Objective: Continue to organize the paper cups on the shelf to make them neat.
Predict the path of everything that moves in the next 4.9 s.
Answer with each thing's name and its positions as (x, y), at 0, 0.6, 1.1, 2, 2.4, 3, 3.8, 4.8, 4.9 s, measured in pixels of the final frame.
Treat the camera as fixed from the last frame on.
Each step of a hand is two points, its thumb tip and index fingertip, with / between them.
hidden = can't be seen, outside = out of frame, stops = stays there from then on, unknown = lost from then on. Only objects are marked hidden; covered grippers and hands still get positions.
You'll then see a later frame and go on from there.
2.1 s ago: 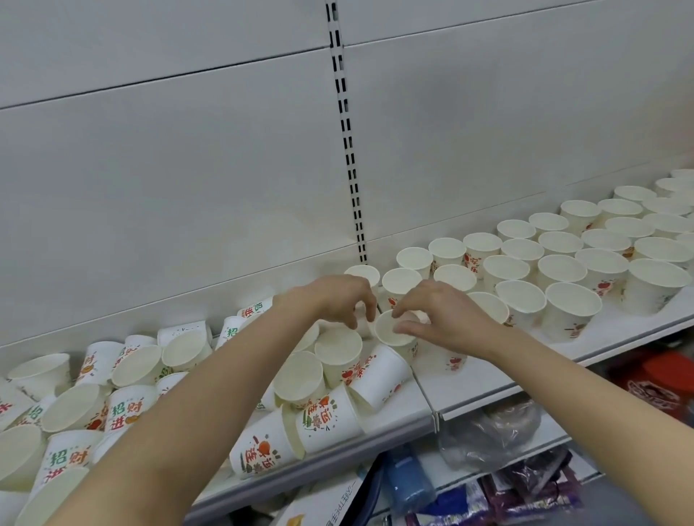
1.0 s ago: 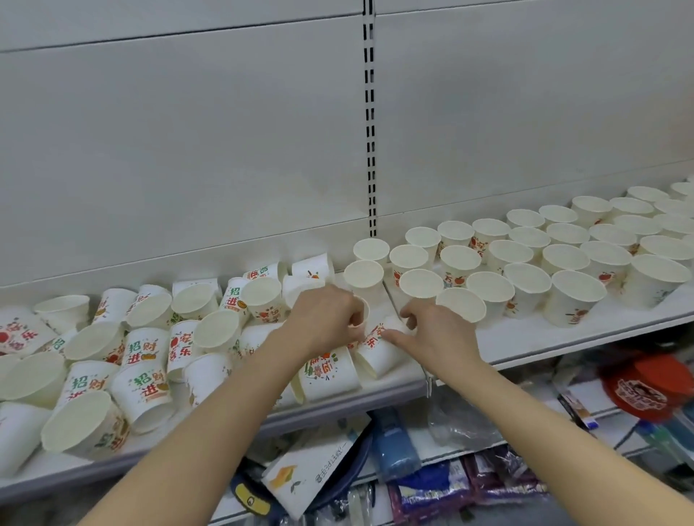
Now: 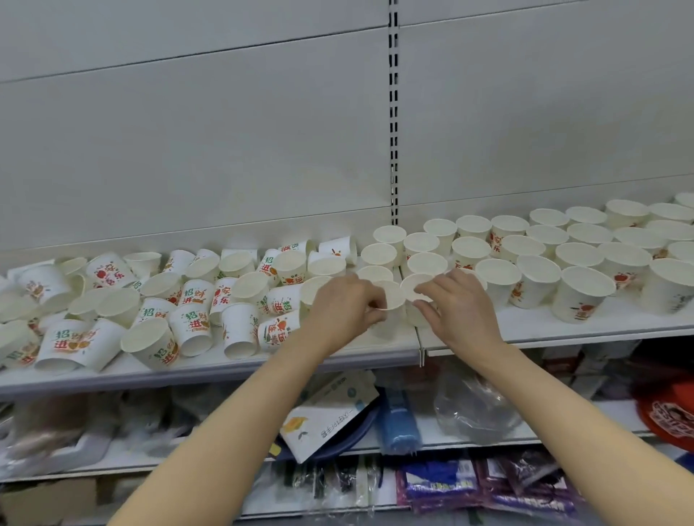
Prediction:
white printed paper cup: (416, 297) (380, 302) stops
white printed paper cup: (386, 304) (365, 278) stops
white printed paper cup: (280, 330) (280, 330) (280, 330) (280, 330) (280, 330) (280, 330) (280, 330) (291, 315) (286, 317)
white printed paper cup: (337, 249) (337, 249) (337, 249) (337, 247) (340, 237) (351, 239) stops
white printed paper cup: hidden hidden hidden (326, 265) (324, 263) (322, 263) hidden (326, 252) (326, 252)
white printed paper cup: (282, 300) (282, 300) (282, 300) (282, 300) (282, 300) (282, 300) (282, 300) (292, 280) (295, 280)
white printed paper cup: hidden hidden hidden hidden hidden hidden (295, 246) (279, 246) (279, 246)
left hand: (386, 309)/(381, 308) (311, 264)/(314, 259) (316, 248)/(309, 248) (315, 260)/(320, 258) (316, 260)/(318, 250) (298, 236)/(317, 245) (292, 252)/(292, 250) (289, 331)/(290, 290) (284, 331)/(291, 288)
right hand: (419, 300)/(423, 292) (372, 306)/(372, 302) (332, 314)/(336, 312) (348, 239)/(352, 237) (342, 234)/(343, 237) (325, 247)/(325, 243) (300, 266)/(294, 266) stops

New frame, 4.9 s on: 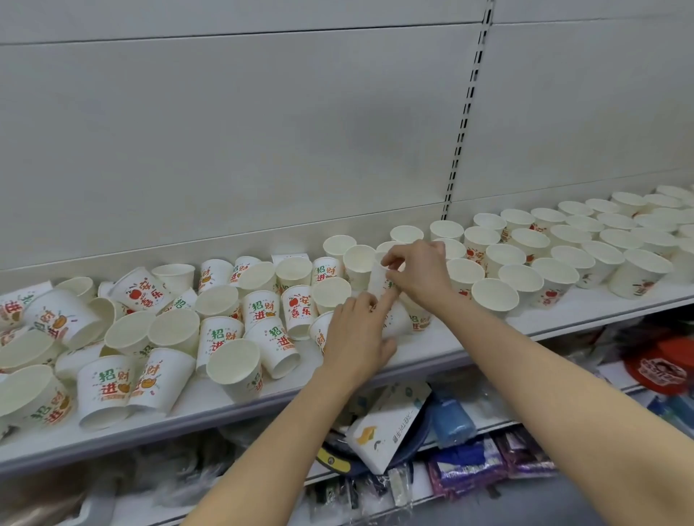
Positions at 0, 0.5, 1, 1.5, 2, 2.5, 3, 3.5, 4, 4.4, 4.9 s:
white printed paper cup: (418, 314) (422, 309) (432, 298) (435, 303) (473, 294) (509, 286) (505, 292) (543, 285) (538, 289) (549, 286) (550, 270)
white printed paper cup: (395, 320) (377, 301) (405, 308) (409, 311) (447, 305) (488, 303) (486, 300) (517, 294) stops
white printed paper cup: (322, 331) (322, 331) (322, 331) (365, 317) (392, 309) (421, 312) stops
white printed paper cup: (381, 281) (401, 274) stops
left hand: (390, 335)/(391, 289) (383, 332)/(372, 323) (407, 315)/(404, 311) (395, 328)/(386, 299) (422, 307)/(416, 303) (468, 269)/(463, 259) (522, 298)/(500, 287) (536, 241)/(537, 231) (537, 246)/(527, 246) (575, 281)/(567, 276) (577, 276)/(561, 265)
right hand: (390, 269)/(381, 262) (416, 305)/(415, 294) (442, 304)/(440, 300) (446, 300)/(439, 297) (460, 313)/(457, 300) (535, 301)/(524, 287) (529, 303)/(524, 295) (578, 287)/(565, 282) (591, 282)/(564, 279) (588, 263)/(571, 270) (566, 252)/(551, 244)

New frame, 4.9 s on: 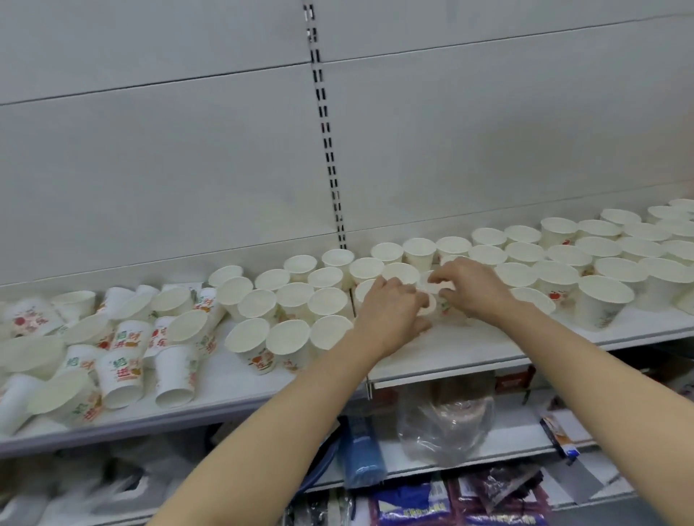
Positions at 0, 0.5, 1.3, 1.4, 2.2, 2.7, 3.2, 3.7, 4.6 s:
white printed paper cup: (226, 278) (226, 278) (226, 278) (226, 278) (226, 278) (225, 282) (244, 280) (237, 283) (238, 281)
white printed paper cup: (234, 295) (234, 295) (232, 298) (238, 297) (225, 327) (214, 316) stops
white printed paper cup: (196, 302) (196, 302) (196, 302) (196, 302) (196, 302) (196, 302) (204, 302) (212, 303) (209, 288)
left hand: (431, 319)/(424, 305) (245, 318)/(251, 307) (216, 305)/(226, 293) (219, 306)/(232, 301) (229, 328)/(235, 317) (207, 277)/(214, 272) (231, 285)/(233, 286) (212, 304)/(218, 292) (165, 309)/(165, 303)
right hand: (440, 289)/(429, 279) (326, 306)/(325, 299) (295, 329)/(282, 319) (285, 318)/(275, 311) (261, 297)/(261, 301) (270, 287)/(268, 293) (274, 270)/(265, 270) (244, 281)/(242, 285) (211, 294)/(209, 292)

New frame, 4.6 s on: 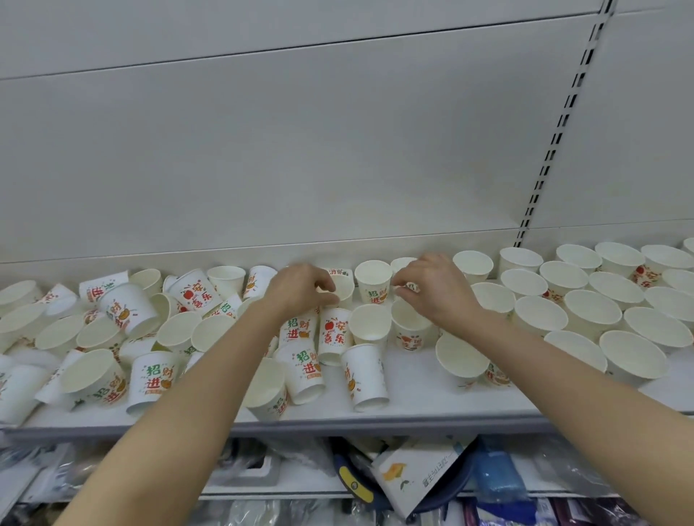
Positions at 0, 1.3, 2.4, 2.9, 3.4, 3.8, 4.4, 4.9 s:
white printed paper cup: (365, 375) (385, 355) (406, 369) (409, 363) (412, 356) (414, 351) hidden hidden
white printed paper cup: (334, 334) (334, 334) (341, 341) (341, 361) (362, 373) (372, 374) (363, 368) (359, 367)
white printed paper cup: (338, 289) (338, 289) (338, 289) (338, 289) (343, 303) (363, 308) (362, 301) (362, 301)
left hand: (335, 297)/(331, 290) (365, 325)/(369, 323) (340, 334)/(340, 310) (340, 356)/(341, 347) (327, 299)/(334, 301) (342, 311)/(358, 302) (328, 264)/(323, 258) (341, 279)/(340, 272)
right hand: (399, 289)/(396, 286) (392, 382)/(407, 374) (402, 366)/(401, 351) (346, 355)/(351, 349) (371, 396)/(366, 387) (381, 392)/(381, 390) (369, 382)/(378, 370) (363, 372)/(366, 366)

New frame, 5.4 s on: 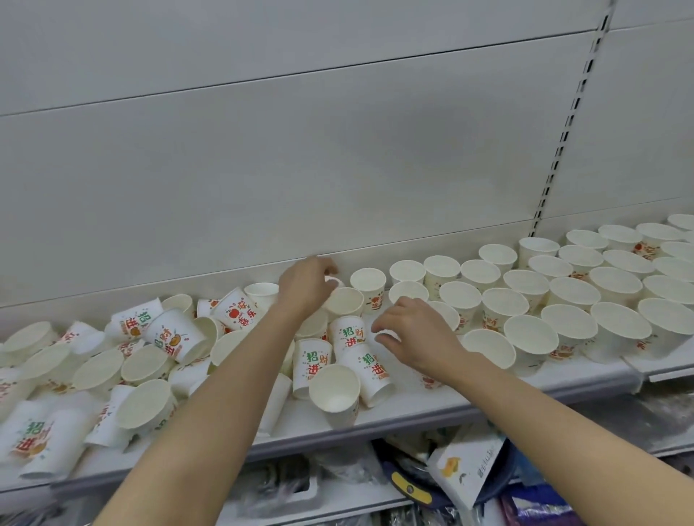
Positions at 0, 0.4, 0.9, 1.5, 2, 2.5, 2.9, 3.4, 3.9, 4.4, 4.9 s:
white printed paper cup: (345, 304) (349, 301) (353, 301) (359, 302) (350, 297) stops
white printed paper cup: (347, 334) (347, 334) (347, 334) (347, 334) (353, 344) (381, 321) (378, 315) stops
white printed paper cup: (368, 374) (370, 368) (375, 376) (387, 385) (381, 385) (389, 374) (383, 359) (387, 346) stops
white printed paper cup: (335, 394) (335, 394) (335, 394) (335, 394) (335, 394) (335, 394) (335, 394) (364, 382) (360, 385) (361, 385) (364, 380)
white printed paper cup: hidden hidden hidden hidden hidden hidden hidden (310, 335) (312, 330) (315, 314) (351, 329)
left hand: (335, 277)/(336, 269) (340, 307)/(342, 300) (358, 320)/(364, 304) (359, 319)/(350, 302) (360, 335)/(349, 316) (379, 327)/(375, 324) (354, 366)/(348, 350) (371, 401)/(367, 395) (316, 346)/(311, 328) (319, 314)/(313, 317) (354, 340)/(351, 328)
right hand: (374, 334)/(372, 327) (356, 373)/(349, 332) (360, 381)/(367, 344) (367, 372)/(372, 356) (385, 373)/(386, 372) (395, 364)/(394, 365) (394, 363)/(392, 358) (377, 407)/(371, 381) (371, 404)/(368, 393) (365, 403)/(366, 396) (366, 392)/(369, 392)

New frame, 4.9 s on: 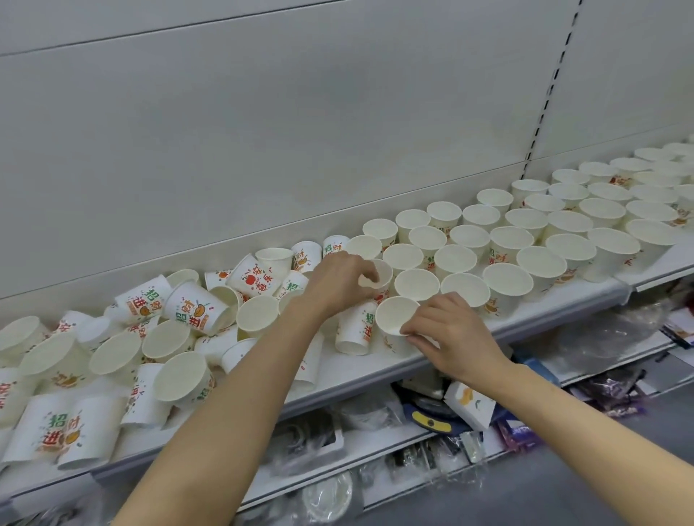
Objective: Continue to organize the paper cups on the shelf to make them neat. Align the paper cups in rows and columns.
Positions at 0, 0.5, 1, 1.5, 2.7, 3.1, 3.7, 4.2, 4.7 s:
white printed paper cup: (356, 328) (358, 328) (343, 324) (339, 312) hidden hidden hidden hidden hidden
white printed paper cup: hidden hidden hidden (301, 310) (298, 305) (300, 276) (326, 280) hidden hidden
white printed paper cup: (307, 256) (307, 256) (307, 256) hidden (301, 257) (304, 257) (310, 257) (273, 259) (253, 262)
left hand: (380, 289)/(374, 279) (372, 320)/(360, 292) (351, 319)/(343, 313) (342, 259)/(335, 247) (297, 245)/(298, 234) (307, 253)/(303, 237) (310, 262)/(314, 255) (277, 265)/(267, 267) (267, 299)/(267, 289)
right hand: (407, 331)/(407, 332) (393, 330)/(398, 322) (355, 319)/(356, 313) (360, 316)/(363, 318) (310, 320)/(307, 318) (310, 282)/(308, 280) (327, 271)/(328, 269) (300, 279)/(312, 271) (282, 283)/(291, 279)

